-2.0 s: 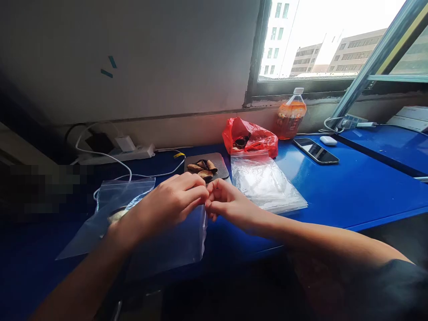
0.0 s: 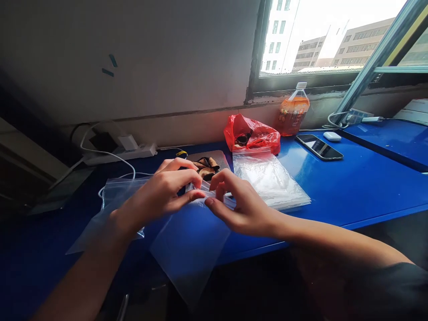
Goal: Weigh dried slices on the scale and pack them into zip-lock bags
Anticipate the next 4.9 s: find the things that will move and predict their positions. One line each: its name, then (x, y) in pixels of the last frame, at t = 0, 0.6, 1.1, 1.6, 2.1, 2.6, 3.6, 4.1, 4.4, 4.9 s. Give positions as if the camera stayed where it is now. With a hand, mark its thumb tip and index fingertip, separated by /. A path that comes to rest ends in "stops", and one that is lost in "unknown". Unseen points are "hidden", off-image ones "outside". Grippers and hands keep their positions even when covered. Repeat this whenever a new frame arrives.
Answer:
clear zip-lock bag: (191, 245) (209, 202) (183, 200) (192, 216) (194, 222) (174, 187) (181, 182) (180, 183) (163, 176) (167, 175)
bunch of brown dried slices: (206, 168) (206, 168) (206, 168) (206, 168) (206, 168) (206, 168) (207, 163) (204, 157) (199, 162) hidden
left hand: (202, 191)/(196, 190) (212, 199)/(217, 167) (217, 233)/(233, 180) (216, 299)/(236, 205) (202, 262)/(225, 183) (184, 217)/(179, 143) (191, 204)/(182, 144) (190, 208)/(184, 144) (177, 184)/(163, 134) (180, 184)/(167, 135)
right hand: (207, 201)/(214, 195) (213, 234)/(206, 249) (202, 245)/(206, 244) (206, 287)/(195, 267) (215, 250)/(206, 237) (207, 180)/(198, 182) (216, 168)/(209, 167) (218, 161)/(206, 163) (207, 148)/(205, 147) (199, 169)/(199, 173)

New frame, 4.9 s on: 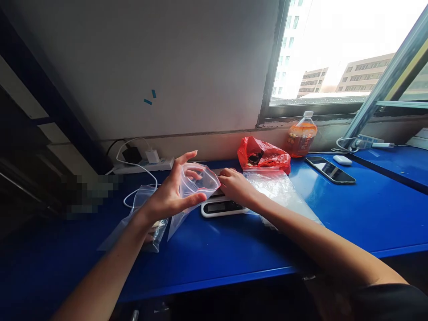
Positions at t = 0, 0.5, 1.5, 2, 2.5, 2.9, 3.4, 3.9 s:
clear zip-lock bag: (194, 187) (195, 188) (195, 191) (198, 189) (195, 191) (204, 196) (207, 206) (225, 197)
bunch of brown dried slices: hidden hidden hidden hidden hidden hidden (200, 211) (218, 205)
left hand: (206, 196)/(196, 154) (206, 196)/(197, 155) (214, 198)/(198, 155) (215, 194)/(198, 157) (214, 194)/(196, 156) (218, 203)/(207, 163) (203, 179)/(200, 170) (213, 191)/(208, 197)
right hand: (216, 183)/(215, 187) (222, 181)/(218, 184) (217, 185)/(206, 185) (225, 171)/(216, 172) (208, 187)/(208, 188) (216, 183)/(220, 187) (226, 179)/(228, 182) (238, 167)/(240, 160)

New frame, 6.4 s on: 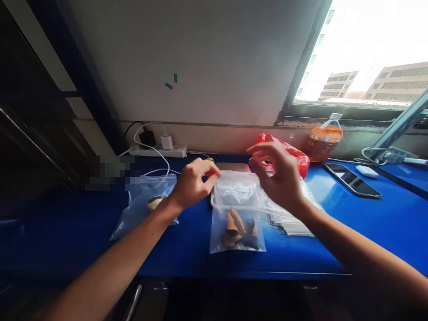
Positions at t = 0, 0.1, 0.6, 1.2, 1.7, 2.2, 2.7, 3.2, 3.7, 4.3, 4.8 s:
clear zip-lock bag: (237, 212) (248, 230) (254, 233) (244, 226) (229, 209) (183, 147) (192, 182) stops
bunch of brown dried slices: (239, 231) (251, 241) (254, 244) (247, 235) (228, 220) (190, 161) (183, 185) hidden hidden hidden hidden
pair of dark dried slices: hidden hidden hidden hidden hidden hidden hidden hidden hidden (256, 175) (244, 177)
left hand: (220, 174)/(219, 179) (227, 183)/(227, 190) (234, 189)/(231, 192) (224, 183)/(222, 192) (208, 168)/(208, 179) (132, 115)/(132, 116) (173, 145)/(164, 131) (201, 180)/(199, 171) (200, 182)/(200, 172) (201, 186)/(200, 173) (200, 189)/(201, 176)
right hand: (242, 172)/(236, 164) (235, 187)/(224, 179) (240, 188)/(232, 179) (243, 182)/(236, 181) (249, 168)/(244, 173) (284, 149)/(279, 147) (281, 155)/(276, 157) (277, 158)/(269, 158) unknown

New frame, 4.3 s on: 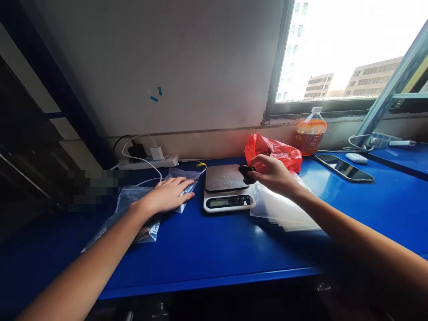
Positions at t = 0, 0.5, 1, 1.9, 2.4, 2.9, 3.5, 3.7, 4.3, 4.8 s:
pair of dark dried slices: (247, 174) (236, 178) (230, 180) stops
orange-brown dried slice: hidden hidden hidden hidden hidden hidden (265, 151) (253, 159) (225, 169) (226, 169)
right hand: (250, 172)/(251, 169) (240, 174)/(241, 171) (250, 188)/(251, 191) (249, 151)/(253, 154) unknown

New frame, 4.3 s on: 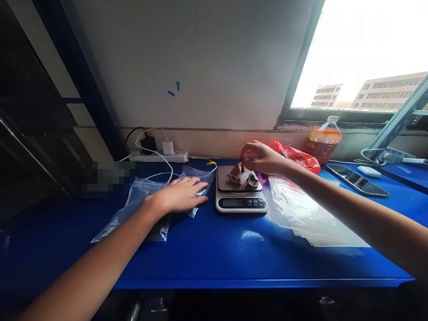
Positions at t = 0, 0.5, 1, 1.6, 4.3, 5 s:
small dried slice: hidden hidden hidden hidden (284, 160) (237, 172)
right hand: (246, 164)/(242, 161) (286, 165)/(283, 162) (279, 165)/(274, 165) (290, 159)/(286, 157) (286, 158)/(282, 161) (243, 168)/(235, 168)

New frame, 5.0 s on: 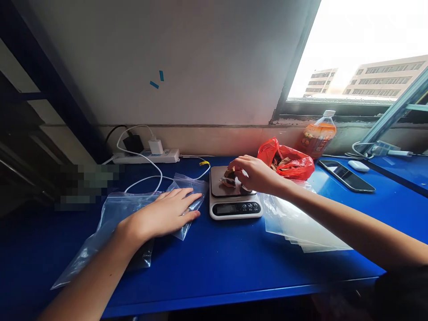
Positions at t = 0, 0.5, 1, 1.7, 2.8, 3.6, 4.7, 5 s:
empty clear zip-lock bag: (300, 215) (300, 215) (300, 215) (300, 215) (300, 215) (300, 215) (296, 208) (287, 205)
left hand: (200, 211)/(201, 194) (199, 203)/(199, 187) (200, 197)/(200, 185) (200, 199)/(200, 186) stops
right hand: (238, 172)/(229, 171) (281, 175)/(278, 177) (282, 180)/(280, 181) (277, 176)/(274, 178) (272, 146)/(271, 143) unknown

